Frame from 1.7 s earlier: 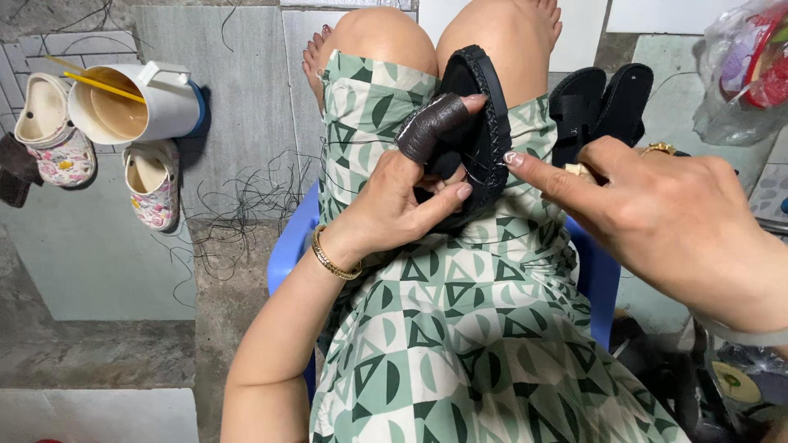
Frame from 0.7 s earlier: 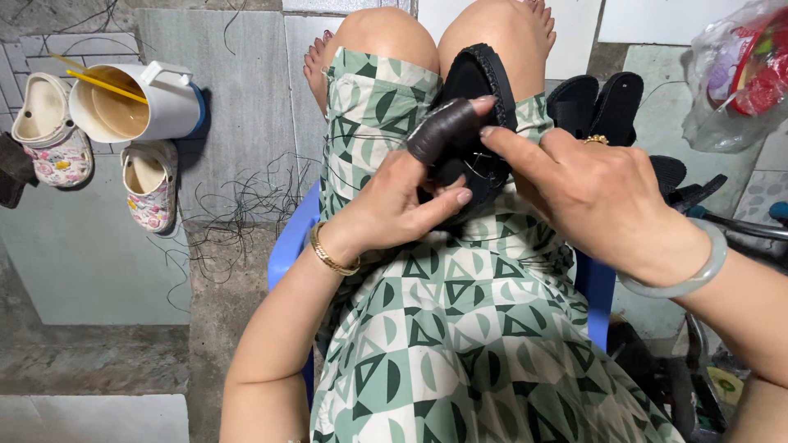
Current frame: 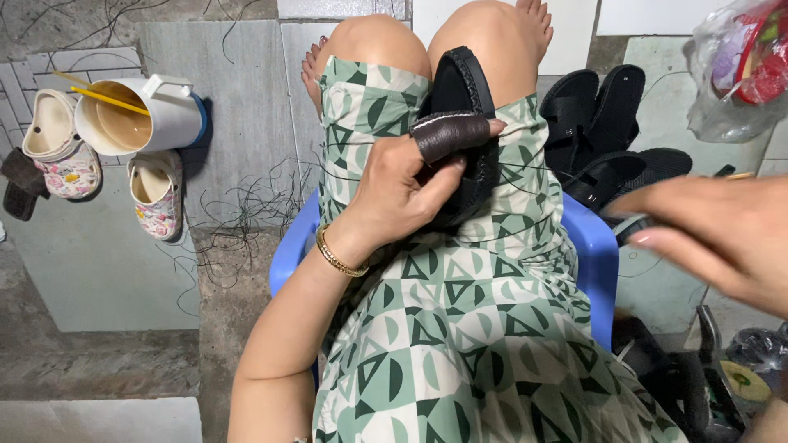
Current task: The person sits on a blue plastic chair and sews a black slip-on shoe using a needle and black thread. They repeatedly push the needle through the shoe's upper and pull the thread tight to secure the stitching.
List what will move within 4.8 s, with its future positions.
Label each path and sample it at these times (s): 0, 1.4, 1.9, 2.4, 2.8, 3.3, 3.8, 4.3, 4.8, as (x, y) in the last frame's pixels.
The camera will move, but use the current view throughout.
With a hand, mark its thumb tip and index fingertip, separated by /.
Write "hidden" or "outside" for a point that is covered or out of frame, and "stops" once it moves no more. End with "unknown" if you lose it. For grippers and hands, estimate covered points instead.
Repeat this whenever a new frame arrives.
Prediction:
black slip-on sandal: (463, 135) (453, 142) (447, 142) (447, 142) (447, 142) (443, 139) (464, 140) (460, 132) (465, 132)
wooden-handled sewing awl: (622, 221) (655, 174) (555, 176) (599, 203) (579, 178) (559, 154) (532, 156) (506, 157) (525, 156)
black sewing thread: (542, 197) (465, 146) (440, 158) (394, 56) (358, 136) (432, 163) (446, 158) (461, 152) (468, 155)
left hand: (459, 159)/(494, 125) (426, 178)/(447, 130) (398, 59)/(418, 29) outside (217, 150)/(236, 150) (448, 183)/(392, 79) (509, 180)/(461, 47) (466, 180)/(457, 167) (464, 176)/(457, 117)
right hand: (636, 238)/(614, 211) (621, 166)/(607, 107) (534, 171)/(523, 147) (599, 178)/(594, 223) (570, 174)/(555, 124) (552, 190)/(504, 140) (527, 155)/(483, 113) (515, 170)/(501, 110) (508, 172)/(507, 112)

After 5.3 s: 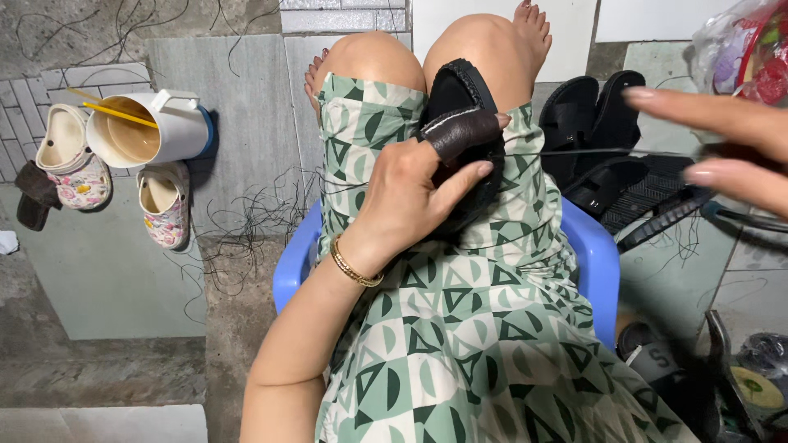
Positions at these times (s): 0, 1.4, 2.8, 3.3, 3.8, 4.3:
black slip-on sandal: (465, 148) (449, 151) (461, 217) (483, 257) (454, 221) (465, 182)
wooden-handled sewing awl: (702, 156) hidden (504, 151) (552, 246) (556, 231) (560, 217)
black sewing thread: (566, 153) (449, 172) (297, 178) (446, 257) (443, 241) (465, 212)
left hand: (486, 163)/(495, 118) (402, 259)/(425, 250) (115, 254)/(98, 243) (374, 295)/(366, 297) (387, 247)/(326, 186) (496, 225)/(465, 127)
right hand: (690, 175)/(641, 96) (738, 50)/(736, 25) (470, 154)/(457, 92) (511, 243)/(513, 193) (549, 237)/(537, 194) (547, 234)/(510, 204)

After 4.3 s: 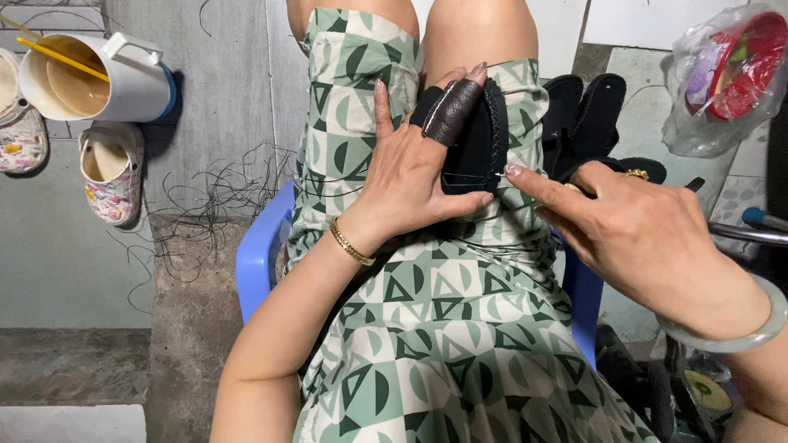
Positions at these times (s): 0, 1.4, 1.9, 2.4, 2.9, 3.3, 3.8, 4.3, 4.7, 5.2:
black slip-on sandal: (470, 143) (475, 144) (474, 150) (473, 142) (474, 146) (481, 137) (470, 138) (479, 122) (473, 138) (461, 142)
wooden-handled sewing awl: (569, 187) (520, 187) (529, 185) (699, 222) (571, 190) (562, 187) (551, 186) (536, 173) (550, 173) (545, 224)
black sewing thread: (465, 180) (478, 184) (478, 182) (572, 198) (510, 182) (512, 180) (516, 157) (515, 141) (519, 146) (469, 155)
left hand: (495, 198)/(476, 78) (474, 240)/(465, 227) (466, 196)/(468, 139) (490, 175)/(507, 145) (456, 178)/(449, 117) (508, 163)/(515, 102) (474, 182)/(468, 158) (504, 138)/(466, 135) (478, 152)/(467, 152) (530, 308)/(542, 290)
right hand: (551, 207)/(517, 171) (522, 194)/(512, 145) (515, 193)/(513, 138) (674, 247)/(652, 179) (532, 198)/(537, 186) (523, 181)/(526, 182) (556, 147)/(543, 163) (545, 123)/(532, 143) (560, 120)/(547, 145) (530, 223)/(490, 199)

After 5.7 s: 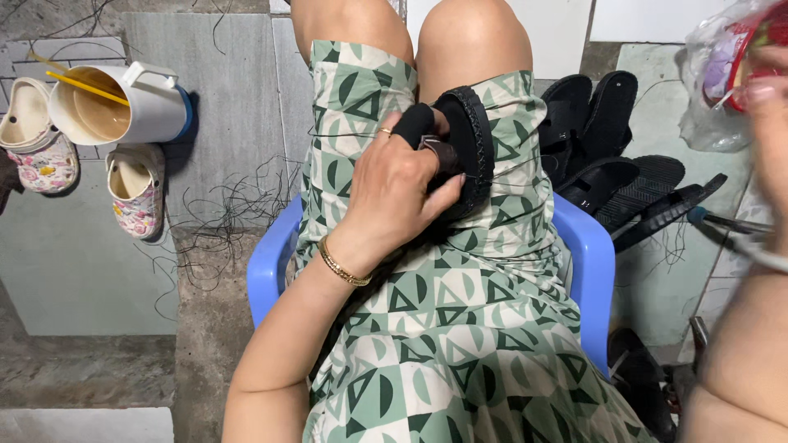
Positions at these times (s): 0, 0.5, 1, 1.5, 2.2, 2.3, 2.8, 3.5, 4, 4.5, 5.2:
black slip-on sandal: (458, 154) (442, 158) (442, 158) (442, 158) (459, 147) (459, 146) (453, 159) (460, 151) (448, 158) (461, 153) (446, 146)
wooden-handled sewing awl: (754, 84) (605, 179) (591, 184) (570, 185) (547, 185) (539, 185) (501, 187) (524, 181) (538, 183) (551, 184) (525, 179)
black sewing thread: (554, 145) (397, 126) (426, 155) (351, 169) (451, 173) (451, 173) (452, 179) (465, 176) (442, 170) (460, 175) (349, 172)
left hand: (459, 178)/(437, 173) (322, 84)/(332, 81) (350, 67)/(364, 93) (193, 155)/(183, 147) (489, 194)/(442, 83) (493, 194)/(446, 80) (475, 207)/(434, 110) (465, 200)/(468, 128) (338, 102)/(324, 68) (491, 197)/(464, 88) (456, 242)/(449, 231)
right hand: (756, 79)/(757, 51) (624, 153)/(610, 187) (592, 153)/(582, 181) (557, 205)/(513, 167) (598, 206)/(496, 160) (578, 195)/(491, 152) (496, 197)/(486, 149) (506, 195)/(501, 140) (577, 208)/(557, 156) (592, 189)/(500, 161) (575, 171)/(464, 158)

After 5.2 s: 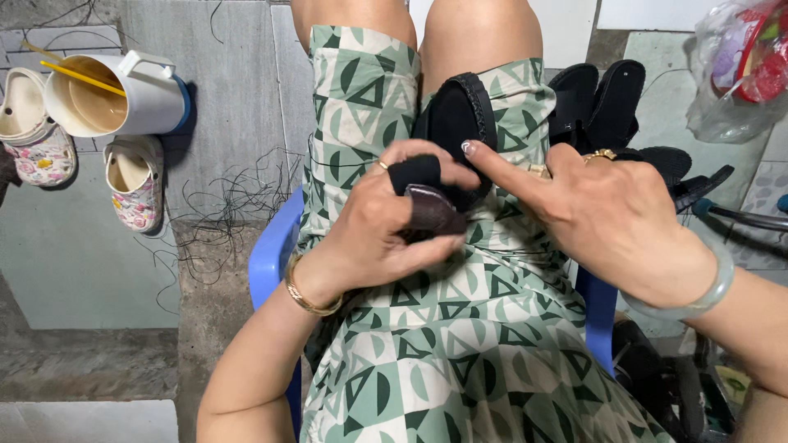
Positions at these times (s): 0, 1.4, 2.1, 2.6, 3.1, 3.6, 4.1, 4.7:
black slip-on sandal: (458, 138) (470, 145) (483, 153) (475, 129) (475, 129) (475, 129) (475, 129) (471, 136)
wooden-handled sewing awl: (537, 172) (704, 208) (568, 188) (564, 223) (578, 174) (614, 183) (585, 158) (562, 167)
black sewing thread: (357, 165) (583, 180) (524, 164) (494, 194) (499, 171) (423, 77) (349, 142) (470, 156)
left hand: (467, 237)/(460, 225) (479, 159)/(495, 120) (467, 171)/(482, 118) (495, 226)/(498, 181) (449, 204)/(478, 196) outside (189, 112)/(187, 108) (507, 189)/(475, 61)
right hand: (588, 163)/(475, 150) (692, 224)/(661, 170) (539, 163)/(542, 175) (542, 239)/(510, 179) (540, 180)/(523, 141) (605, 155)/(611, 194) (576, 181)/(528, 143) (612, 183)/(516, 140)

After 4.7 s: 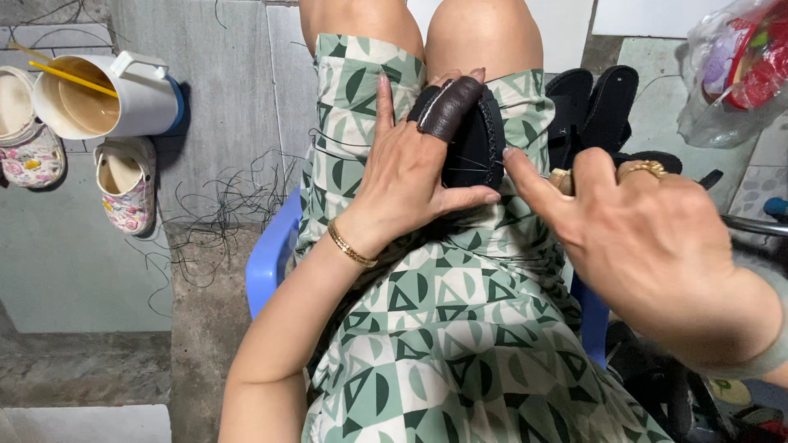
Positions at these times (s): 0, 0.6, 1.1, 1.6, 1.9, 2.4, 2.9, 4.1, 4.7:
black slip-on sandal: (470, 150) (475, 159) (477, 153) (480, 154) (466, 158) (476, 157) (458, 161) (458, 161) (473, 142)
wooden-handled sewing awl: (559, 180) (527, 182) (537, 177) (725, 191) (604, 245) (571, 211) hidden hidden (568, 168)
black sewing thread: (468, 167) (479, 178) (480, 172) (595, 175) (530, 214) (517, 175) (502, 170) (342, 153) (472, 157)
left hand: (504, 199)/(474, 75) (469, 190)/(454, 151) (470, 189)/(473, 130) (490, 172)/(498, 141) (434, 151)/(445, 132) (471, 177)/(481, 127) (415, 177)/(358, 198) (178, 124)/(179, 116) (505, 189)/(475, 80)
right hand: (608, 196)/(513, 153) (517, 186)/(510, 142) (517, 192)/(518, 139) (692, 205)/(642, 142) (600, 253)/(559, 252) (553, 166)/(530, 175) (773, 60)/(775, 21) (575, 193)/(530, 154) (616, 194)/(519, 132)

